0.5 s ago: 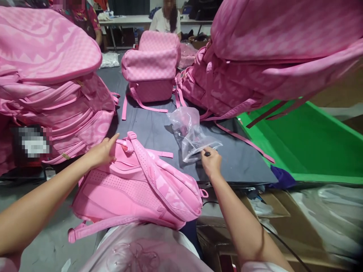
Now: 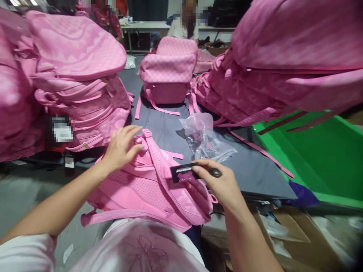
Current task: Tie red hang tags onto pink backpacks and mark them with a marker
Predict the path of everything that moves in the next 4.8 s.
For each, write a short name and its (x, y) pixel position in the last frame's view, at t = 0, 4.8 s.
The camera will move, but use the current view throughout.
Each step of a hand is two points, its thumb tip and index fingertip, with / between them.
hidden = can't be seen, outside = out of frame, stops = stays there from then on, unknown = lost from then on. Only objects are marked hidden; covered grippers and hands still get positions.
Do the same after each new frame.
pink backpack: (149, 185) (172, 53)

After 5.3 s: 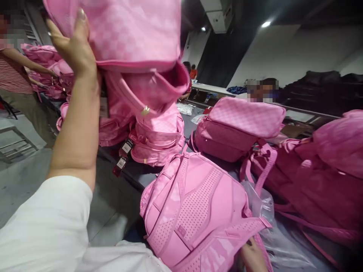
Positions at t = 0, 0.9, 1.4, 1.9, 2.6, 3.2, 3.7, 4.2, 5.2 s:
pink backpack: hidden (194, 212) (191, 209) (196, 210) (195, 204) (196, 202) (201, 202) (194, 198) (197, 193)
pink backpack: (130, 45) (167, 109) stops
green and black marker pen: hidden hidden hidden hidden hidden hidden (236, 191) (258, 249) (254, 248)
left hand: (81, 32)/(60, 34) (233, 223)/(234, 216) (232, 235)/(226, 220) (222, 205)/(223, 195) (227, 207)/(223, 209) (226, 209)/(227, 206) (218, 218)/(221, 217) (224, 222)/(222, 215) (226, 222)/(222, 223)

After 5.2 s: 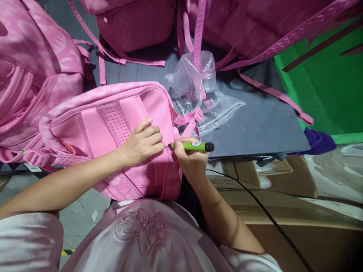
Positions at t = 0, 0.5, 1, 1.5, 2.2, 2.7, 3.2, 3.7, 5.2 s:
pink backpack: (116, 140) (120, 140) (117, 140) (123, 142) (121, 204) (133, 174) (130, 167) (133, 164) (128, 164)
green and black marker pen: (192, 146) (194, 140) (190, 140) (193, 141) (142, 194) (135, 184) (150, 154) (144, 147) (144, 148)
left hand: (161, 142)/(160, 145) (160, 142)/(159, 145) (159, 141)/(160, 144) (161, 139)/(158, 139) (111, 173)/(111, 166) (122, 138)/(128, 104) (130, 135)/(140, 104) (131, 129)/(137, 106) (130, 132)/(137, 105)
right hand: (177, 141)/(178, 146) (176, 138)/(178, 143) (175, 138)/(176, 143) (177, 140)/(178, 144) (138, 184)/(120, 188) (128, 184)/(119, 178) (140, 154)/(141, 144) (138, 150)/(138, 147) (139, 151)/(134, 146)

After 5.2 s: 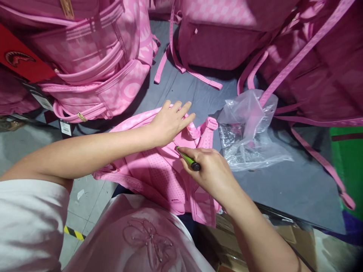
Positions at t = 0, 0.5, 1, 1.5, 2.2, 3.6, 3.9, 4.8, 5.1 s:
pink backpack: (160, 166) (158, 168) (161, 168) (158, 167) (160, 172) (157, 170) (155, 170) (158, 170) (151, 165)
green and black marker pen: (188, 159) (175, 152) (192, 148) (176, 101) (175, 100) (168, 143) (164, 140) (169, 144) (162, 138)
left hand: (175, 137)/(195, 115) (158, 132)/(186, 102) (155, 130)/(174, 98) (151, 132)/(165, 94) (151, 127)/(166, 95) stops
right hand: (182, 159)/(177, 153) (169, 151)/(164, 140) (182, 147)/(183, 129) (155, 126)/(164, 100) (159, 128)/(164, 100) (167, 142)/(159, 133) (163, 142)/(156, 132) (165, 145)/(157, 136) (161, 143)/(154, 133)

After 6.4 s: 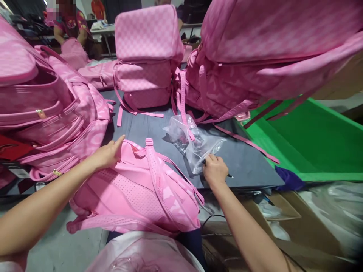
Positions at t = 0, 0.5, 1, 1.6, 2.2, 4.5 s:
pink backpack: (135, 190) (136, 194) (136, 192) (136, 192) (141, 196) hidden
green and black marker pen: (218, 169) (257, 186) (177, 190) (144, 210) (142, 161) outside
small black card: hidden (235, 167) (141, 182) (129, 196) (130, 160) hidden
left hand: (117, 158)/(122, 136) (142, 162)/(142, 145) (140, 181)/(141, 177) (124, 181)/(132, 183) (120, 171)/(119, 164) unknown
right hand: (204, 163)/(202, 159) (247, 176)/(242, 171) (161, 187)/(161, 174) (146, 194)/(135, 192) (142, 162)/(135, 158) outside

